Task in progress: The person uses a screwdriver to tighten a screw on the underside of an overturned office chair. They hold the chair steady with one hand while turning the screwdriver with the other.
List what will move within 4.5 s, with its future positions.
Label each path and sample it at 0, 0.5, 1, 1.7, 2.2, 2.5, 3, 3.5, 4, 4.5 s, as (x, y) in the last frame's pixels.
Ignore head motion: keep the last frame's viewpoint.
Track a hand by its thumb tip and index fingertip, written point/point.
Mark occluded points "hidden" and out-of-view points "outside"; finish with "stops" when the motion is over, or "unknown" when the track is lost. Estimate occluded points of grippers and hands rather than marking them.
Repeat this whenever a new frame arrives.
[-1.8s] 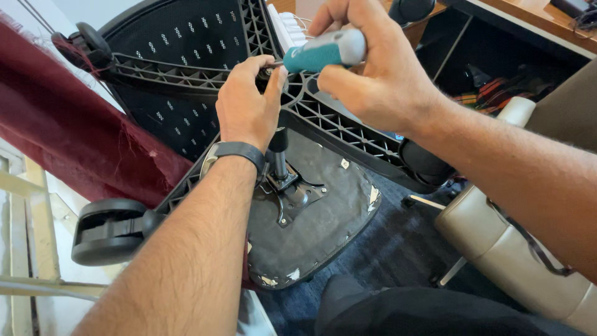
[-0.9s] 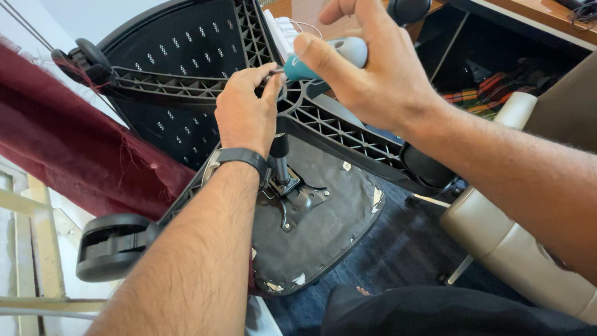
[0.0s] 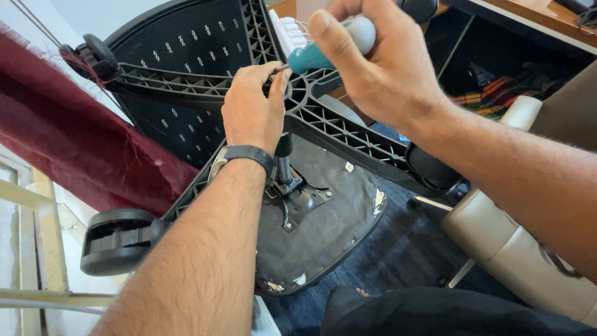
teal and grey screwdriver: (319, 52) (326, 55) (327, 52) (334, 42) (322, 59) (321, 51) (327, 55) (332, 42) (338, 64) (323, 50)
right hand: (320, 32)/(329, 23) (333, 10)/(343, 38) (341, 20)/(349, 31) outside/(362, 7) (345, 69)/(327, 45) (346, 22)/(348, 30) (357, 19)/(351, 23) (357, 38)/(367, 30) outside/(381, 37) (342, 32)/(348, 18)

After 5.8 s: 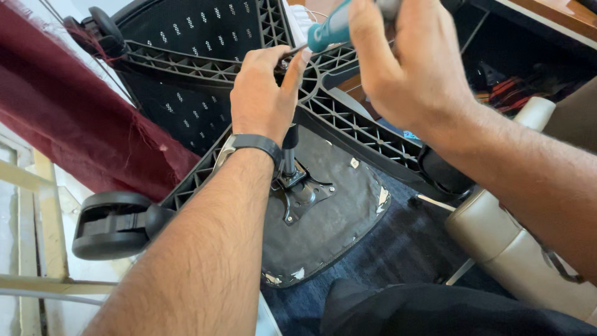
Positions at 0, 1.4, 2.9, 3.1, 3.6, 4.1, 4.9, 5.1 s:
teal and grey screwdriver: (338, 27) (331, 42) (359, 36) (353, 39) (345, 31) (343, 44) (339, 62) (350, 45)
left hand: (306, 54)/(287, 50) (299, 67)/(290, 59) (304, 74)/(296, 55) (305, 67)/(294, 55) (305, 68)/(293, 51) (300, 65)/(298, 57) (300, 70)/(291, 57) (302, 68)/(291, 57)
right hand: (363, 16)/(370, 21) (330, 42)/(347, 20) (379, 11)/(398, 3) (370, 31)/(374, 14) (347, 42)/(365, 8) (353, 23)/(376, 6) (352, 28)/(385, 6) (344, 42)/outside

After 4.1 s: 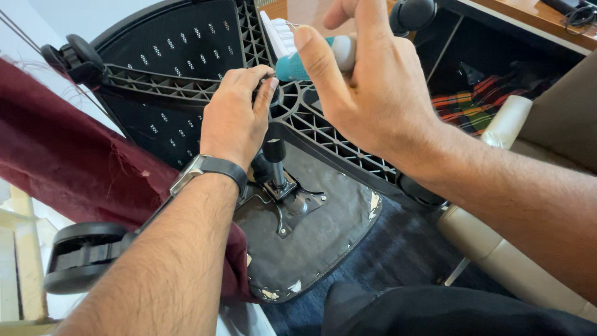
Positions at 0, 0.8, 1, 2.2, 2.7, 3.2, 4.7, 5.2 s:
teal and grey screwdriver: (304, 64) (304, 81) (309, 66) (310, 54) (312, 49) (313, 51) (302, 72) (299, 63)
left hand: (272, 82)/(271, 73) (273, 86)/(263, 74) (275, 85)/(264, 73) (275, 84)/(266, 69) (275, 90)/(266, 67) (272, 91)/(265, 69) (271, 83)/(267, 76) (269, 83)/(259, 86)
right hand: (310, 44)/(334, 26) (312, 48)/(344, 23) (303, 63)/(330, 11) (314, 43)/(336, 29) (330, 29)/(336, 21) (345, 65)/(342, 34) (305, 46)/(322, 43) (315, 55)/(321, 38)

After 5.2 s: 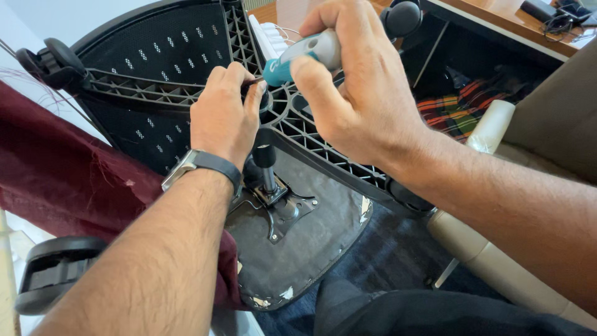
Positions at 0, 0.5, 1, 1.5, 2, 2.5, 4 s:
teal and grey screwdriver: (291, 62) (292, 67) (290, 67) (294, 59) (290, 68) (296, 66) (303, 57)
left hand: (261, 83)/(251, 86) (264, 86)/(250, 86) (261, 83)/(257, 76) (258, 83)/(254, 79) (259, 83)/(257, 76) (258, 84)/(250, 80) (260, 82)/(254, 75)
right hand: (308, 53)/(313, 36) (305, 70)/(308, 36) (300, 60)/(321, 40) (300, 56)/(318, 35) (287, 55)/(298, 50) (318, 77)/(307, 47) (321, 57)/(337, 24)

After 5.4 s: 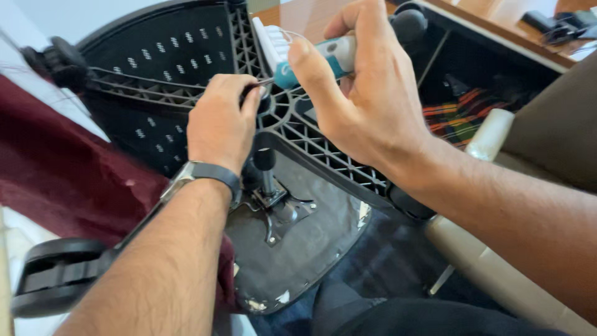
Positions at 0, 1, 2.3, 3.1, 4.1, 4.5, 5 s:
left hand: (261, 89)/(256, 83) (265, 89)/(261, 84) (261, 88)/(258, 82) (258, 87)/(259, 77) (268, 83)/(256, 76) (268, 84)/(258, 78) (272, 81)/(267, 71)
right hand: (305, 57)/(340, 39) (317, 50)/(344, 13) (312, 71)/(325, 40) (320, 45)/(330, 45) (317, 73)/(328, 35) (308, 54)/(325, 31) (311, 47)/(328, 41)

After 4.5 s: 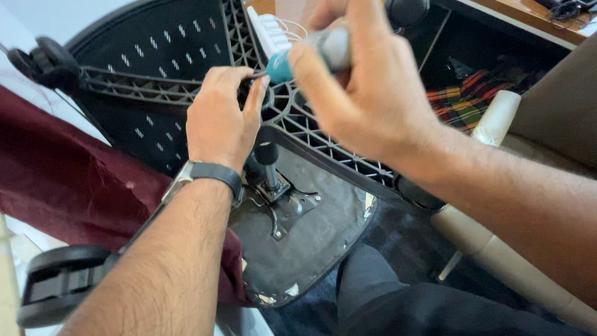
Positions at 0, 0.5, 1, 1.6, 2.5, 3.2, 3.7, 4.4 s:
teal and grey screwdriver: (298, 59) (303, 53) (313, 40) (309, 48) (309, 48) (314, 51) (319, 53) (306, 58)
left hand: (264, 80)/(254, 74) (268, 77)/(263, 66) (265, 70)/(257, 65) (265, 81)/(257, 73) (271, 79)/(259, 75) (268, 82)/(259, 70) (264, 84)/(258, 80) (266, 84)/(261, 77)
right hand: (303, 50)/(321, 25) (306, 42)/(324, 35) (332, 49)/(342, 8) (313, 27)/(338, 6) (320, 55)/(333, 23) (317, 37)/(336, 23) (317, 52)/(345, 23) (307, 57)/(327, 33)

